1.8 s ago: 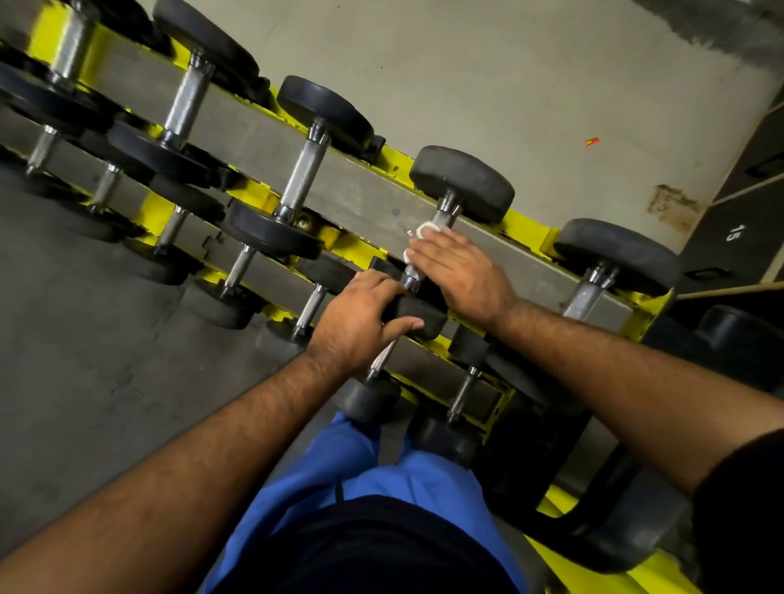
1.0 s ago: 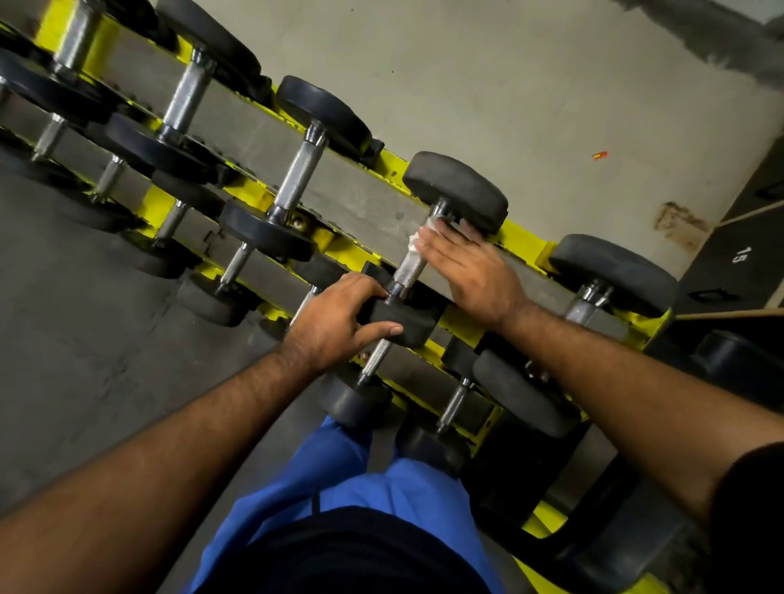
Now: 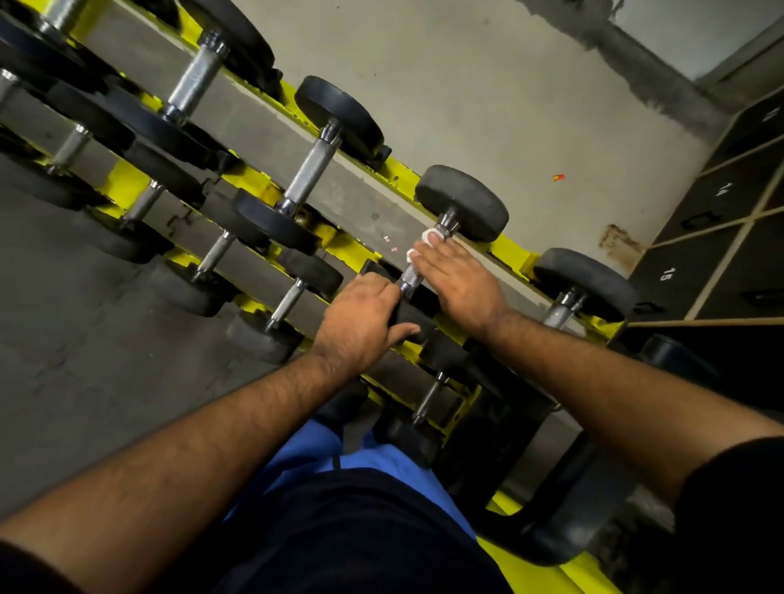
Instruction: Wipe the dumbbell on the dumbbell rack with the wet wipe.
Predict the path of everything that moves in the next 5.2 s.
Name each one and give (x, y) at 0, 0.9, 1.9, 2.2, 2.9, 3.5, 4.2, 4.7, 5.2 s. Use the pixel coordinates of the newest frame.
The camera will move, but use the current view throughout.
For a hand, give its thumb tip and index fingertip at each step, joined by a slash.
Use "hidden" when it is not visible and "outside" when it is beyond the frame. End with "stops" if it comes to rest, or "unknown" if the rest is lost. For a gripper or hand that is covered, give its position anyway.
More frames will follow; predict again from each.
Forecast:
white wet wipe: (426, 241) hidden hidden hidden hidden (412, 276) (562, 348) (552, 325) (551, 312)
left hand: (420, 329)/(392, 305) (400, 308)/(386, 283) (402, 306)/(388, 279) (400, 306)/(389, 279) (399, 307)/(388, 280) (401, 307)/(397, 289) (534, 398)/(522, 361) (551, 415)/(527, 376) (551, 409)/(526, 374)
right hand: (442, 274)/(419, 252) (415, 260)/(425, 254) (415, 267)/(420, 263) (415, 271)/(415, 259) (401, 282)/(410, 282) (428, 272)/(411, 266) (572, 353)/(554, 341) (570, 341)/(556, 317) (570, 331)/(553, 307)

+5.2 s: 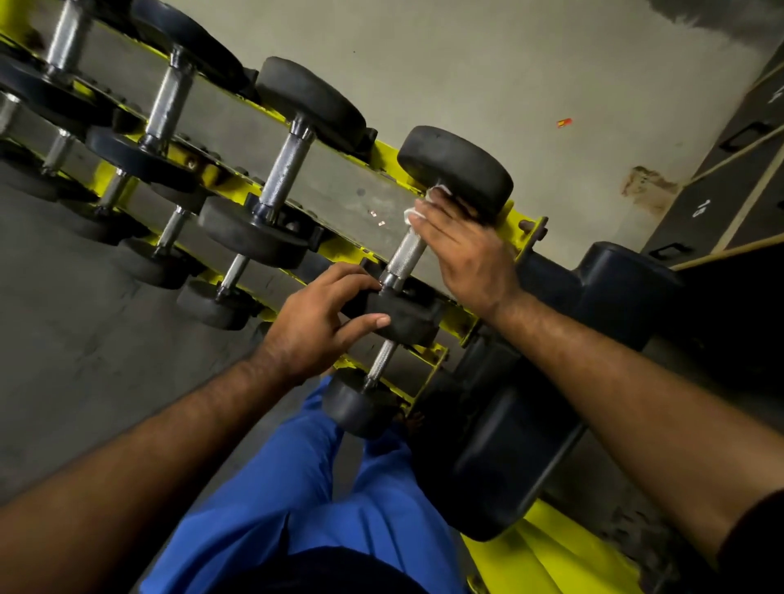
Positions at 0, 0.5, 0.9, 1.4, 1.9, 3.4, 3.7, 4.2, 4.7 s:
white wet wipe: (416, 213) (415, 215) (414, 219) (411, 222) (395, 256) hidden hidden hidden hidden
right hand: (445, 235)/(417, 206) (445, 236)/(409, 217) (443, 250)/(411, 219) (438, 231)/(408, 219) (419, 265)/(391, 259) (432, 257)/(411, 245) (420, 256)/(413, 246) (401, 282)/(398, 272) (410, 263)/(410, 241)

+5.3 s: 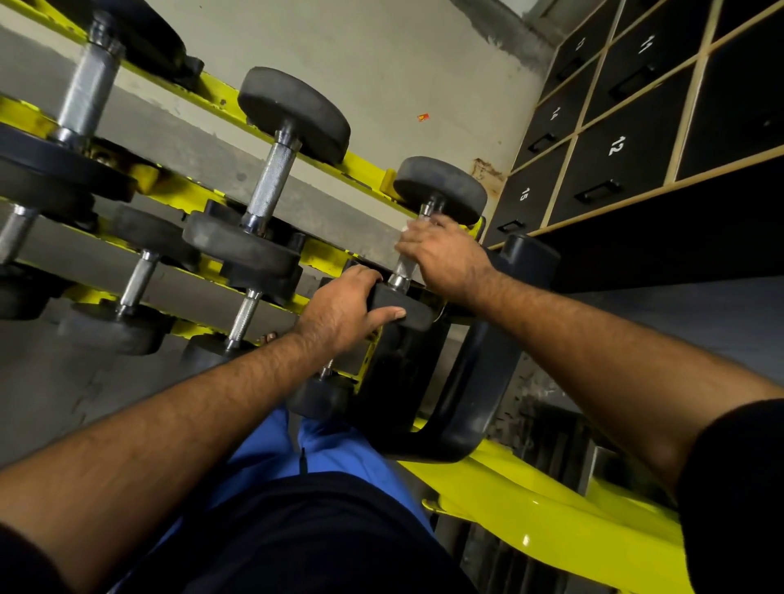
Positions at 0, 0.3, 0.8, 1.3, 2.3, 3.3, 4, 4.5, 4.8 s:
white wet wipe: hidden hidden (397, 237) (403, 240) (410, 224) (402, 250) hidden hidden hidden
left hand: (404, 308)/(380, 278) (402, 307)/(380, 276) (381, 326)/(374, 278) (381, 319)/(374, 287) (374, 315)/(385, 299) (426, 319)/(394, 289) (408, 318)/(382, 284) stops
right hand: (414, 258)/(400, 239) (413, 266)/(394, 256) (406, 267)/(391, 258) (408, 268)/(395, 260) (426, 258)/(404, 236) (424, 266)/(399, 256) (401, 284)/(397, 282) (404, 250)/(407, 225) (401, 256)/(403, 247)

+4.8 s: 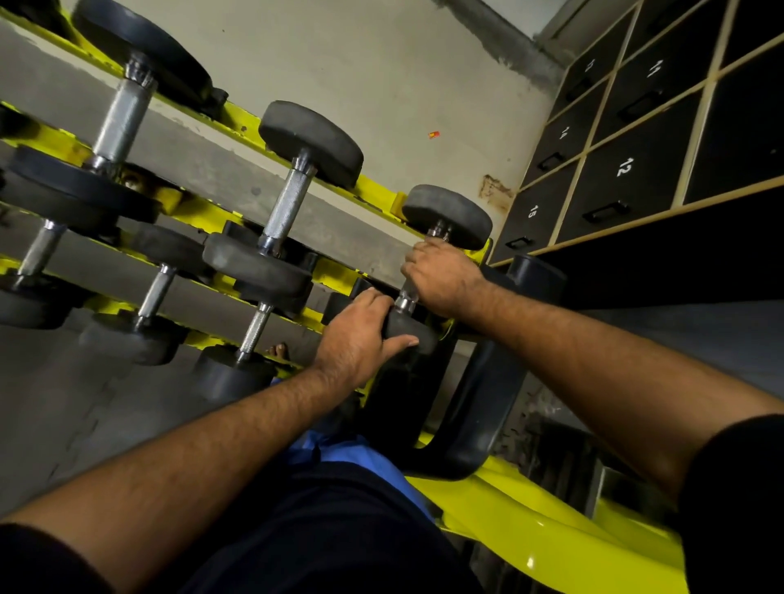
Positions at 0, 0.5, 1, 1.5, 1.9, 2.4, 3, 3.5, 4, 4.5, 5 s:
white wet wipe: hidden hidden hidden (417, 259) (394, 298) outside outside hidden hidden hidden outside
left hand: (419, 337)/(393, 307) (416, 336)/(390, 306) (414, 338)/(389, 306) (412, 337)/(389, 302) (346, 353)/(316, 326) outside unknown
right hand: (409, 278)/(412, 268) (402, 292)/(408, 291) (407, 310)/(393, 301) (438, 275)/(413, 263) (413, 304)/(391, 289) outside outside unknown

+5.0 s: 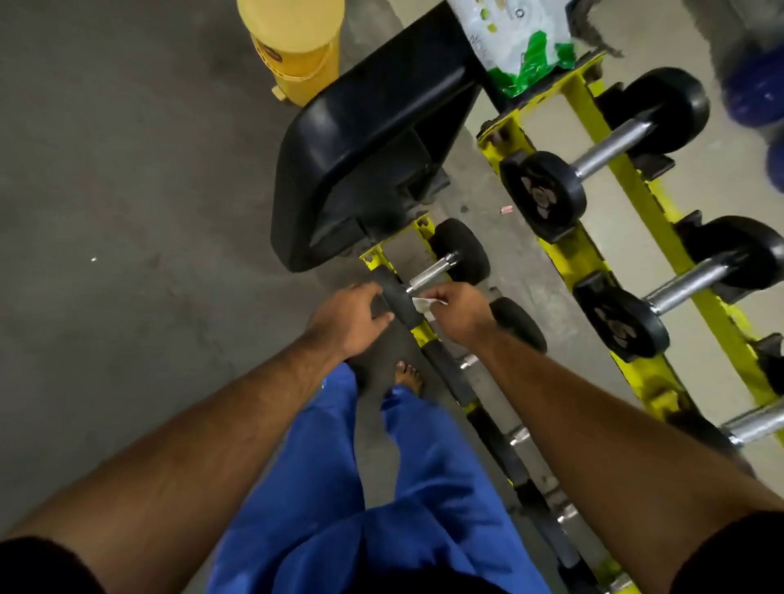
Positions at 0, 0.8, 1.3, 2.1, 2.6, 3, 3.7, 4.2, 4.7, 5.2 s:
white wet wipe: (425, 304) (415, 268) (414, 270) (430, 258) (423, 263) (417, 267) (423, 265) (425, 263) (427, 260) (413, 275)
left hand: (391, 313)/(378, 289) (413, 309)/(392, 266) (401, 280)/(383, 263) (401, 280)/(392, 265) stops
right hand: (430, 306)/(418, 301) (421, 282)/(413, 281) (423, 281)/(413, 274) (438, 280)/(433, 260) (435, 281)/(432, 261) (426, 291)/(421, 274) (433, 287)/(427, 269) (432, 284)/(422, 276) (440, 286)/(430, 262) (423, 302)/(413, 281)

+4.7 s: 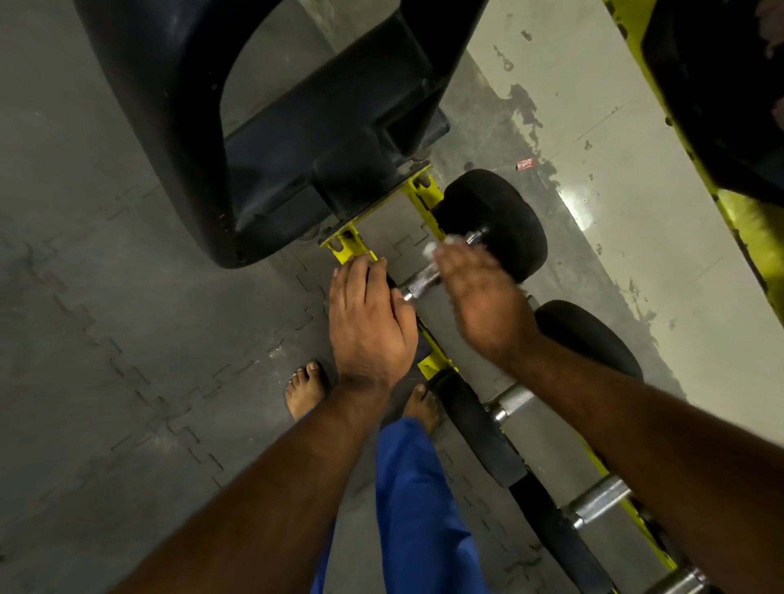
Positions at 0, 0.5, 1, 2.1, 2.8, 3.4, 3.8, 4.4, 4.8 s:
white wet wipe: (436, 247) (414, 274) (436, 263) (457, 245) (462, 278) (462, 276) (455, 274) (443, 293) (451, 283)
left hand: (393, 290)/(379, 265) (393, 290)/(376, 267) (404, 291)/(384, 262) (401, 294)/(388, 266) (404, 297)/(388, 271) (402, 299)/(395, 286) stops
right hand: (460, 291)/(441, 251) (433, 321)/(414, 284) (457, 315)/(438, 272) (473, 291)/(457, 251) (465, 283)/(466, 270) (458, 275)/(467, 263) (462, 265)/(454, 259) (447, 292)/(443, 292) (442, 270)/(438, 267)

